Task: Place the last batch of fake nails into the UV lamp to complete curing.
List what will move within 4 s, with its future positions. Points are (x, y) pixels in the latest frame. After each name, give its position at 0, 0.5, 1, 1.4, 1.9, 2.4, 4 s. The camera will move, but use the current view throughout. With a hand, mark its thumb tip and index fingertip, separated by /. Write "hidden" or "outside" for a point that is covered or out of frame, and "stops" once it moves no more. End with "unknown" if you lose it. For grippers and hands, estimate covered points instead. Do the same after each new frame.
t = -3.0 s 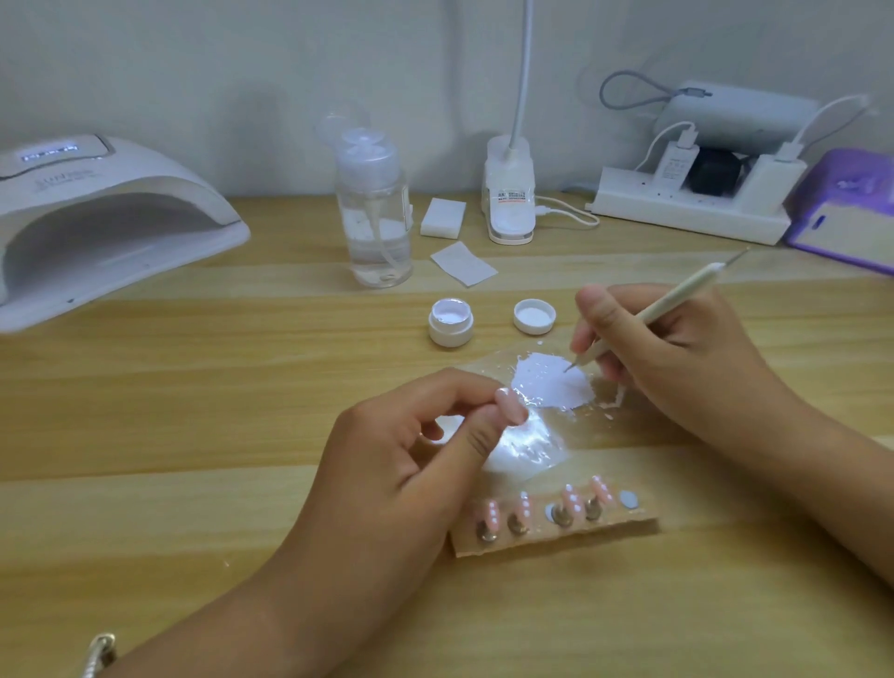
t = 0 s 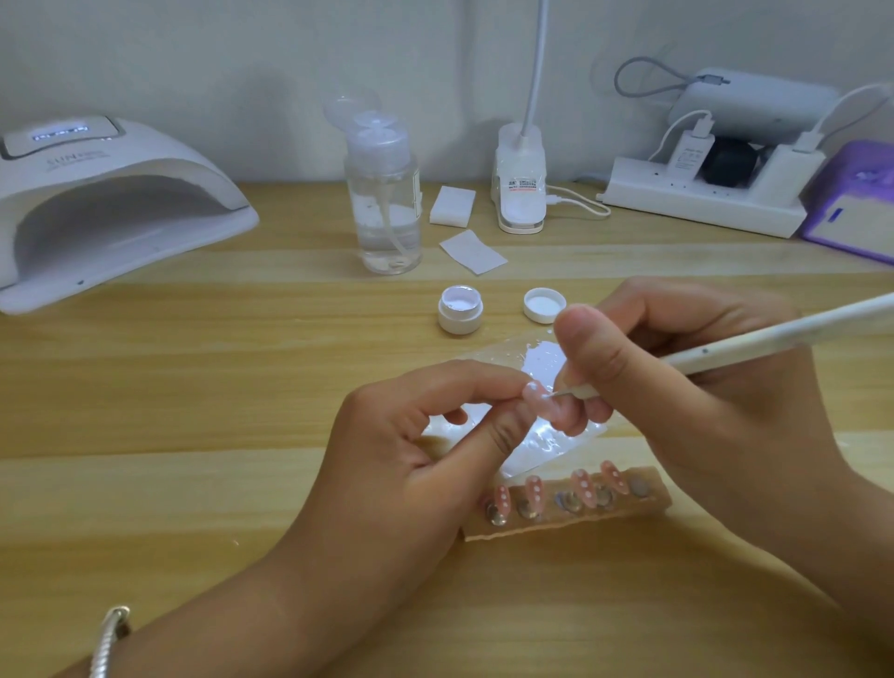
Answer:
white nail dotting tool: (740, 348) (740, 347) (741, 346) (764, 299) (661, 313) (661, 319) (737, 350)
pink dotted fake nail on a metal stand: (541, 400) (539, 400) (540, 401) (536, 397) (525, 399) (522, 405) (536, 394)
left hand: (538, 406)/(559, 412) (533, 406)/(554, 412) (534, 410)/(556, 417) (537, 403)/(554, 412) (522, 403)/(537, 415) (518, 407)/(537, 415) (540, 397)/(556, 415)

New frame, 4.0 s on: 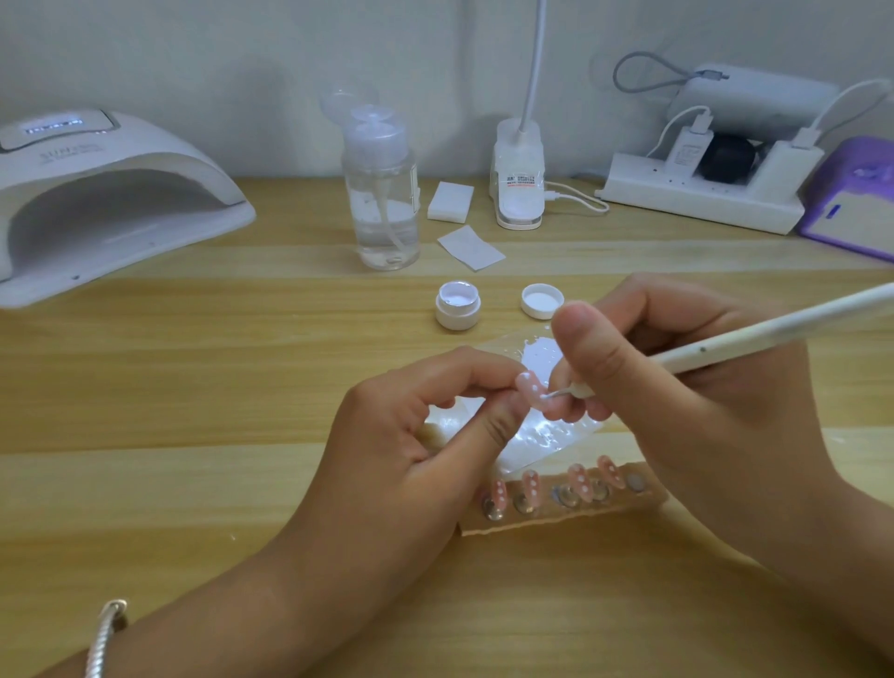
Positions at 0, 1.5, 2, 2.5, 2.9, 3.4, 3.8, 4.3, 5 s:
white nail dotting tool: (733, 344) (808, 253) (716, 321) (657, 365) (690, 355) (781, 466) (725, 432) (677, 427) hidden
pink dotted fake nail on a metal stand: (532, 389) (534, 391) (519, 372) (531, 379) (558, 371) (651, 470) (643, 469) (642, 472) outside
cardboard strip of pink dotted fake nails: (562, 496) (562, 496) (562, 496) (562, 496) (562, 496) (572, 498) (571, 500) (570, 498) outside
left hand: (537, 392)/(552, 409) (537, 393)/(556, 390) (525, 400)/(537, 385) (545, 402)/(547, 386) (540, 400)/(561, 367) (567, 563)/(538, 489) (536, 543)/(528, 512) (526, 537)/(523, 506) (890, 446)/(864, 424)
right hand: (529, 315)/(553, 377) (702, 175)/(685, 283) unknown

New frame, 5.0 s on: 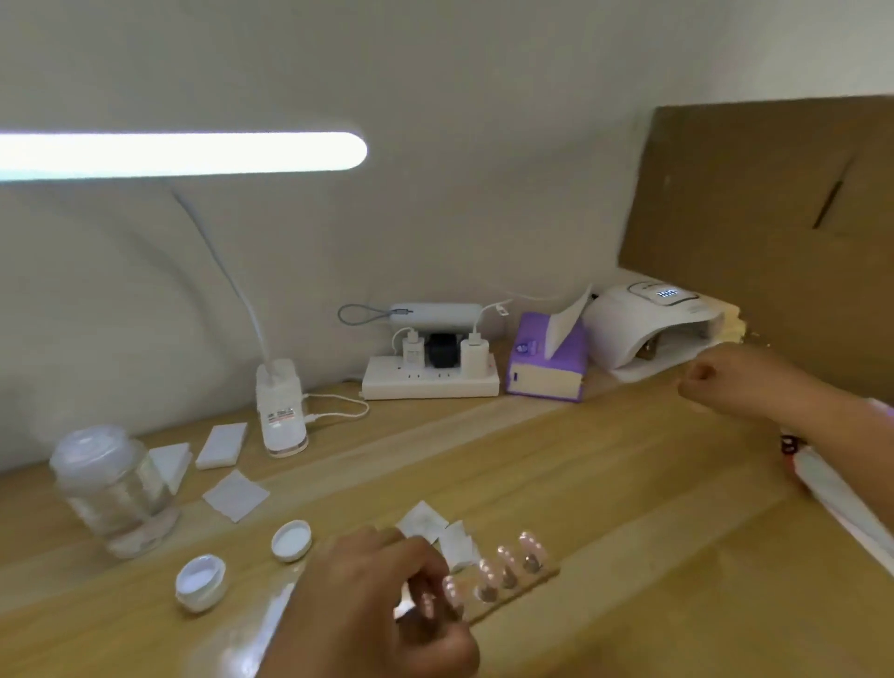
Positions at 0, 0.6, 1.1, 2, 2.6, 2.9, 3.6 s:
pink dotted fake nail on a metal stand: (531, 551) (629, 415) (632, 416) (609, 397) hidden hidden hidden
cardboard strip of pink dotted fake nails: (489, 586) (607, 437) (609, 438) (645, 412) (670, 351) (664, 350) (648, 348)
cardboard strip of decorated fake nails: (647, 350) (653, 346) (725, 356) stops
left hand: (457, 656)/(452, 634) (613, 440)/(593, 427) (605, 443)/(586, 438) (586, 427)/(543, 392) (602, 483)/(562, 433) (600, 482)/(563, 436) (585, 425)/(553, 393)
right hand: (680, 384)/(703, 408) (633, 353)/(658, 353) (713, 370)/(721, 384) (670, 425)/(686, 418) (664, 350)/(680, 358) (682, 352)/(677, 360) (665, 310)/(647, 284)

